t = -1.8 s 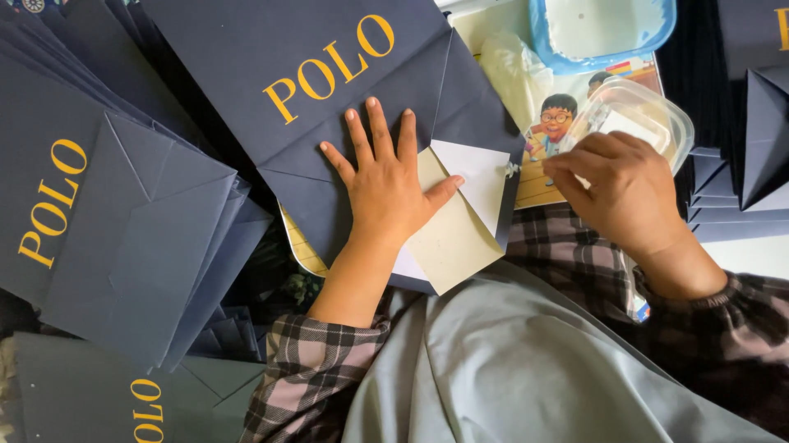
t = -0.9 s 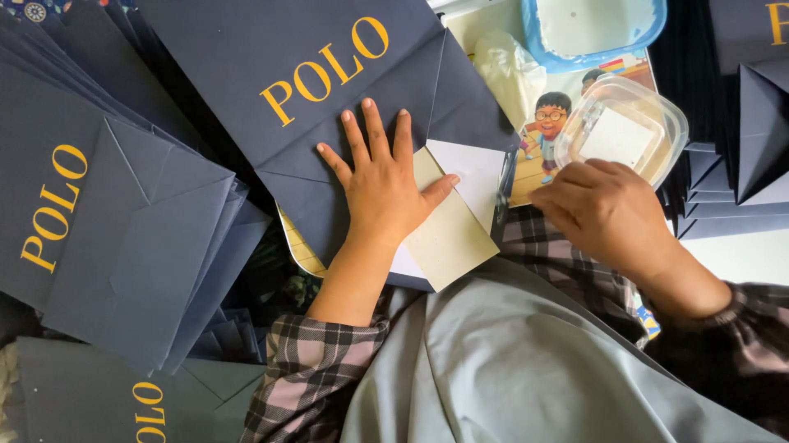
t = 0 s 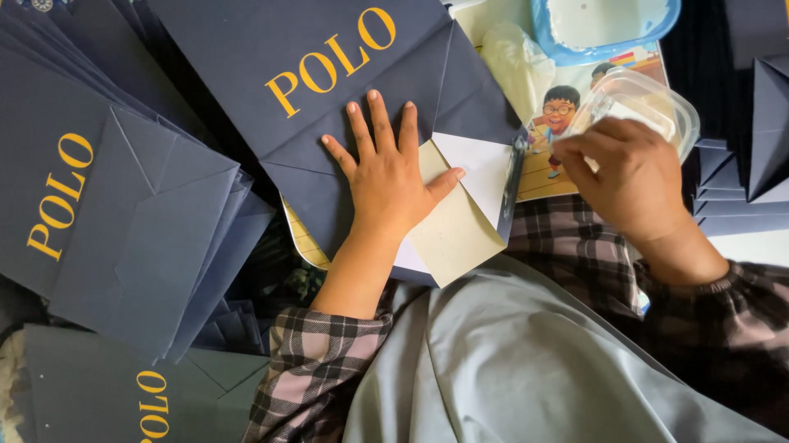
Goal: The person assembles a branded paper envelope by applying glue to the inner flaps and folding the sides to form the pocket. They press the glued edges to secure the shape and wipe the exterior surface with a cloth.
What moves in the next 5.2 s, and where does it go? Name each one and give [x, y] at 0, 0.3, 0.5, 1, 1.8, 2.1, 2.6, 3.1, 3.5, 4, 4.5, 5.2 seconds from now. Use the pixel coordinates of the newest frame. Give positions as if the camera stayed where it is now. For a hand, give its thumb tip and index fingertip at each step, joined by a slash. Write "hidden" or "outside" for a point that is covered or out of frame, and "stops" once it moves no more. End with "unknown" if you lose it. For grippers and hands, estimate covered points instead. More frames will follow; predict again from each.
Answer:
navy POLO paper bag: [364, 98] [363, 100] [362, 100] [362, 99] [364, 97] [350, 97] [323, 60] [315, 69] [316, 71] [319, 83] stops
thin glue brush: [540, 144] [531, 198] [521, 246] [529, 196] [524, 214] [505, 89] [539, 102] [499, 106] [486, 107] [470, 195] [443, 210] [454, 203]
white wiping cloth: [518, 66] [518, 66] [518, 66] [518, 66] [518, 66] [517, 63] [501, 98] stops
left hand: [462, 170]/[407, 106] [463, 172]/[407, 107] [464, 171]/[408, 106] [463, 169]/[408, 104] [460, 167]/[407, 101] [448, 175]/[400, 105] [422, 121]/[371, 52] [437, 133]/[389, 73] stops
right hand: [565, 144]/[563, 152] [557, 200]/[556, 204] [540, 243]/[540, 244] [554, 191]/[552, 194] [549, 203]/[546, 209] [527, 99]/[538, 97] [553, 112]/[559, 112] [523, 102]/[517, 104] [506, 99]/[508, 107] [490, 187]/[482, 186] [469, 207]/[452, 205] [480, 203]/[463, 201]

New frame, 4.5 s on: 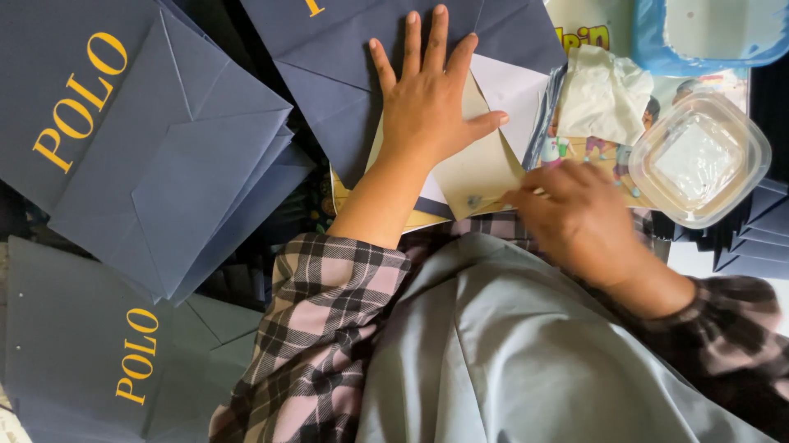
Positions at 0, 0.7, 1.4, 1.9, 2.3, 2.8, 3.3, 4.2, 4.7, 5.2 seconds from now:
navy POLO paper bag: [394, 39] [394, 40] [395, 42] [400, 13] [395, 12] [391, 19] stops
thin glue brush: [498, 198] [511, 193] [525, 188] [638, 122] [577, 89] [556, 84] [575, 80] [557, 96] [569, 89] [576, 103]
right hand: [527, 200]/[509, 195] [538, 197]/[521, 193] [555, 190]/[538, 191] [647, 117]/[651, 124] [604, 83]/[592, 87] [604, 83]/[592, 102] [600, 72]/[594, 85] [584, 88]/[574, 97] [600, 83]/[588, 96] [599, 95]/[620, 123]

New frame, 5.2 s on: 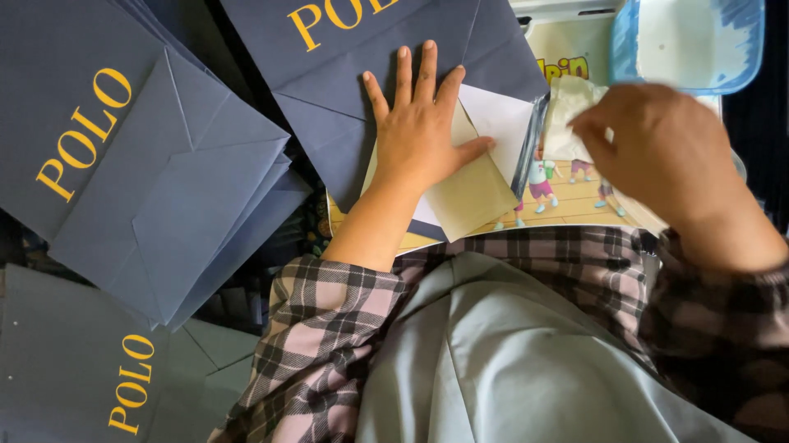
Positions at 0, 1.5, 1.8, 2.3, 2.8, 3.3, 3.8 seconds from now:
navy POLO paper bag: [385, 53] [385, 53] [386, 57] [414, 94] [403, 88] stops
thin glue brush: [562, 127] [538, 158] [542, 221] [405, 226] [356, 207] [392, 218] [396, 217]
left hand: [490, 143]/[457, 71] [489, 142]/[458, 71] [489, 126]/[458, 63] [424, 91]/[425, 46] [384, 66]/[397, 39] [375, 65]/[394, 43] [372, 65]/[390, 44]
right hand: [584, 120]/[604, 145] [561, 152]/[557, 166] [569, 214]/[556, 219] [423, 222]/[416, 222] [381, 197]/[366, 208] [413, 215]/[402, 216] [427, 206]/[415, 217]

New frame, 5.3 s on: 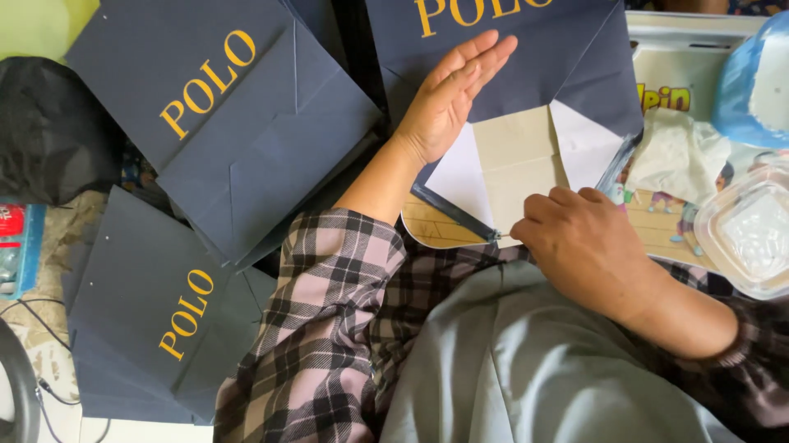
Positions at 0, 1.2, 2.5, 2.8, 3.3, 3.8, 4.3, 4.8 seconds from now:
navy POLO paper bag: [505, 64] [512, 42] [483, 59] [478, 58] [478, 58] [501, 48] [489, 44] [491, 49]
thin glue brush: [507, 235] [762, 200] outside stops
white wiping cloth: [679, 156] [679, 156] [679, 156] [679, 156] [679, 156] [679, 156] [662, 180] [561, 136]
left hand: [476, 66]/[497, 37] [485, 85]/[500, 52] [460, 214]/[445, 162] [455, 211]/[470, 175] [464, 219]/[465, 178] [484, 189]/[473, 145] [477, 193]/[498, 145] [483, 190]/[484, 139]
right hand: [534, 232]/[531, 246] [780, 218]/[776, 209] [624, 186]/[642, 165] [539, 197]/[541, 153] [527, 197]/[528, 132] [537, 195]/[549, 132] [666, 173]/[657, 162] [511, 204]/[529, 125]

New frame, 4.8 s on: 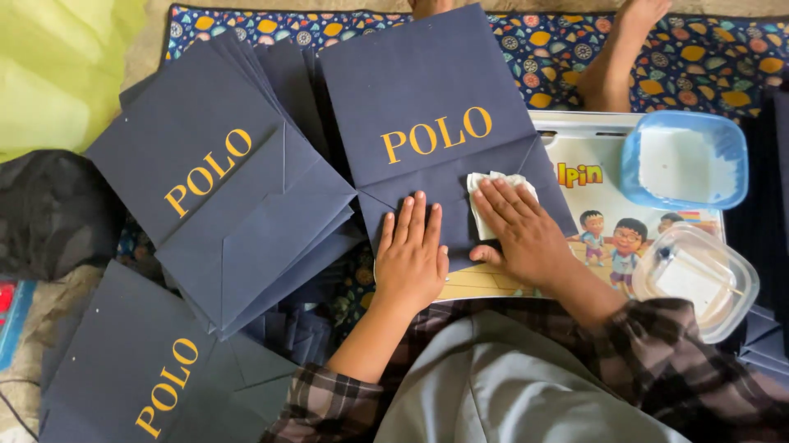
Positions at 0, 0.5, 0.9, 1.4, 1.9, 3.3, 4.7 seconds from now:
white wiping cloth: [501, 202] [550, 228] [485, 209] [423, 260] [418, 273] [492, 207] [442, 256]
left hand: [443, 248]/[439, 206] [443, 246]/[435, 204] [406, 216]/[405, 181] [395, 205]/[402, 181] [393, 203]/[403, 182] [429, 226]/[398, 184] [430, 225]/[401, 183]
right hand: [467, 259]/[474, 194] [505, 288]/[524, 215] [455, 273]/[462, 199] [410, 339]/[396, 257] [406, 359]/[390, 271] [457, 265]/[467, 195] [413, 334]/[413, 253]

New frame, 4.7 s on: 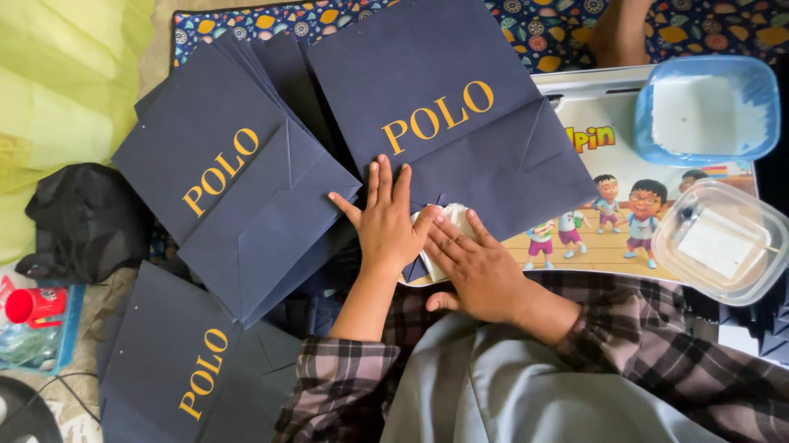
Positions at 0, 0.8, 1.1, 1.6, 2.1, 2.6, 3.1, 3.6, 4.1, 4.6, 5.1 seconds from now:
navy POLO paper bag: [440, 121] [438, 123] [437, 122] [449, 125] [448, 121] [455, 123] [457, 126] [457, 126] [456, 130] [459, 137] [339, 155]
white wiping cloth: [449, 239] [529, 160] [536, 128] [574, 202] [433, 209] [462, 212] [435, 273] [580, 208] [596, 179] [579, 198] [579, 198]
left hand: [436, 208]/[405, 169] [447, 217]/[405, 171] [447, 217]/[404, 171] [451, 222]/[412, 172] [428, 223]/[389, 159] [449, 235]/[403, 159] [439, 205]/[408, 157] [435, 201]/[414, 162] [420, 228]/[377, 192] [421, 230]/[373, 192] [321, 258]/[294, 231]
right hand: [425, 317]/[421, 238] [492, 205]/[505, 152] [492, 172]/[517, 118] [527, 272]/[547, 196] [423, 290]/[417, 214] [451, 288]/[447, 214] [438, 358]/[415, 279] [544, 271]/[561, 201] [549, 222]/[582, 165] [558, 219]/[578, 172] [472, 217]/[472, 176]

